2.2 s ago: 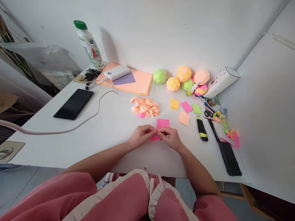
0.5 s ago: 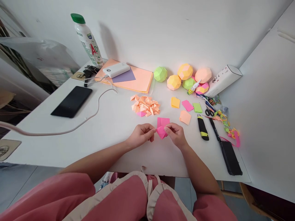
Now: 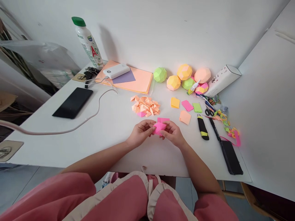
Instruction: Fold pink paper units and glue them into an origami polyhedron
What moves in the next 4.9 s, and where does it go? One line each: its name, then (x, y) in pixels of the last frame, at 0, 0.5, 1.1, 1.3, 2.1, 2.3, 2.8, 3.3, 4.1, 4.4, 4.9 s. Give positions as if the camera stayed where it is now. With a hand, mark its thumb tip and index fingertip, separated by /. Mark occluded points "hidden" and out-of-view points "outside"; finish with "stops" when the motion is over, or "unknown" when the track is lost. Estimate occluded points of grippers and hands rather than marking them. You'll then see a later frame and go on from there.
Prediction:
left hand: (157, 128)/(156, 124) (157, 130)/(156, 121) (157, 131)/(157, 125) (158, 132)/(159, 126) (158, 131)/(159, 126) (158, 131)/(158, 126) (159, 131)/(159, 130) (159, 129)/(157, 130) (159, 131)/(160, 132) stops
right hand: (160, 132)/(160, 126) (162, 130)/(161, 123) (162, 131)/(161, 128) (162, 132)/(160, 128) (161, 131)/(159, 128) (161, 131)/(158, 128) (161, 132)/(158, 130) (159, 132)/(157, 128) (160, 132)/(158, 131) stops

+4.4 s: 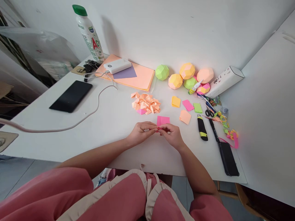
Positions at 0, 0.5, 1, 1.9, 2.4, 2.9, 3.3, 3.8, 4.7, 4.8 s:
left hand: (158, 130)/(160, 131) (158, 130)/(160, 131) (157, 130)/(158, 133) (156, 124)/(148, 134) (157, 123)/(158, 130) (156, 124)/(158, 132) (156, 124)/(158, 133) (157, 126)/(156, 129) (159, 127)/(157, 129) (159, 127)/(158, 128)
right hand: (159, 130)/(158, 130) (159, 130)/(159, 131) (158, 131)/(160, 135) (164, 128)/(164, 131) (163, 130)/(158, 128) (161, 133)/(158, 127) (159, 133)/(157, 128) (161, 131)/(157, 129) (161, 131)/(155, 133) (160, 131)/(156, 132)

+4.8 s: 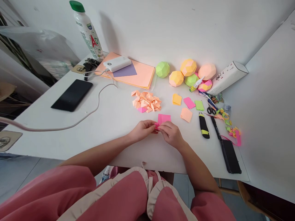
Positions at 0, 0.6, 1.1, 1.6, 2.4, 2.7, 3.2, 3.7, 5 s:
left hand: (160, 125)/(159, 126) (161, 130)/(163, 129) (161, 130)/(160, 127) (159, 129)/(157, 131) stops
right hand: (161, 129)/(157, 130) (159, 127)/(161, 130) (159, 128)/(161, 130) (159, 130)/(159, 132) (163, 132)/(168, 134) (163, 132)/(166, 134) (163, 132)/(166, 134) (161, 131)/(165, 133) (163, 128)/(164, 127)

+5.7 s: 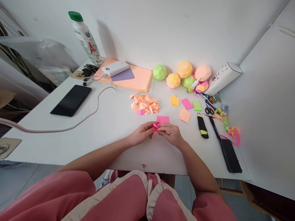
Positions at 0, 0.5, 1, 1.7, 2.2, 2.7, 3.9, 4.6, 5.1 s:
left hand: (156, 128)/(160, 124) (157, 132)/(161, 122) (156, 131)/(159, 120) (157, 132)/(160, 123) (154, 134)/(160, 123) (158, 128)/(153, 130) (157, 129)/(162, 125) (156, 133)/(160, 121) (153, 131)/(159, 121)
right hand: (159, 132)/(156, 132) (160, 130)/(158, 132) (159, 129)/(160, 125) (158, 134)/(161, 136) (159, 133)/(159, 131) (158, 132)/(158, 126) (158, 131)/(157, 132) (157, 132)/(161, 123) (161, 132)/(155, 128)

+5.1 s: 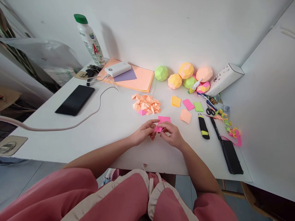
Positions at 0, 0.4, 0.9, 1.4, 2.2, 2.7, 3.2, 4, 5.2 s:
pink paper folded into an origami unit: (158, 129) (159, 126) (148, 121) (141, 113) stops
pink square paper sheet: (166, 120) (166, 120) (166, 120) (166, 120) (163, 121) (165, 121) (162, 125) (160, 129) (160, 129)
left hand: (154, 131)/(160, 121) (157, 125)/(158, 126) (161, 150)/(150, 151) (160, 147)/(150, 149) (159, 137)/(149, 142) (159, 138)/(162, 127) (160, 129)/(161, 129) (157, 125)/(160, 133) (159, 130)/(159, 131)
right hand: (162, 132)/(157, 128) (162, 127)/(161, 126) (152, 122)/(152, 124) (141, 113)/(142, 116) (164, 125)/(162, 125) (166, 125)/(165, 127) (167, 125)/(166, 128) (162, 132)/(160, 132) (162, 130)/(161, 133)

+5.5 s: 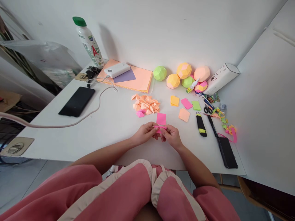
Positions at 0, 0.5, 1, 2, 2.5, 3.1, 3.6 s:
left hand: (158, 128)/(159, 129) (159, 128)/(159, 130) (159, 128)/(159, 130) (161, 132)/(160, 136) (161, 134)/(160, 138) (159, 135)/(157, 136) (159, 134)/(157, 134)
right hand: (162, 129)/(160, 131) (162, 129)/(160, 131) (162, 129)/(160, 131) (162, 130)/(162, 133) (161, 131)/(161, 134) (160, 134)/(159, 134) (166, 133)/(167, 134)

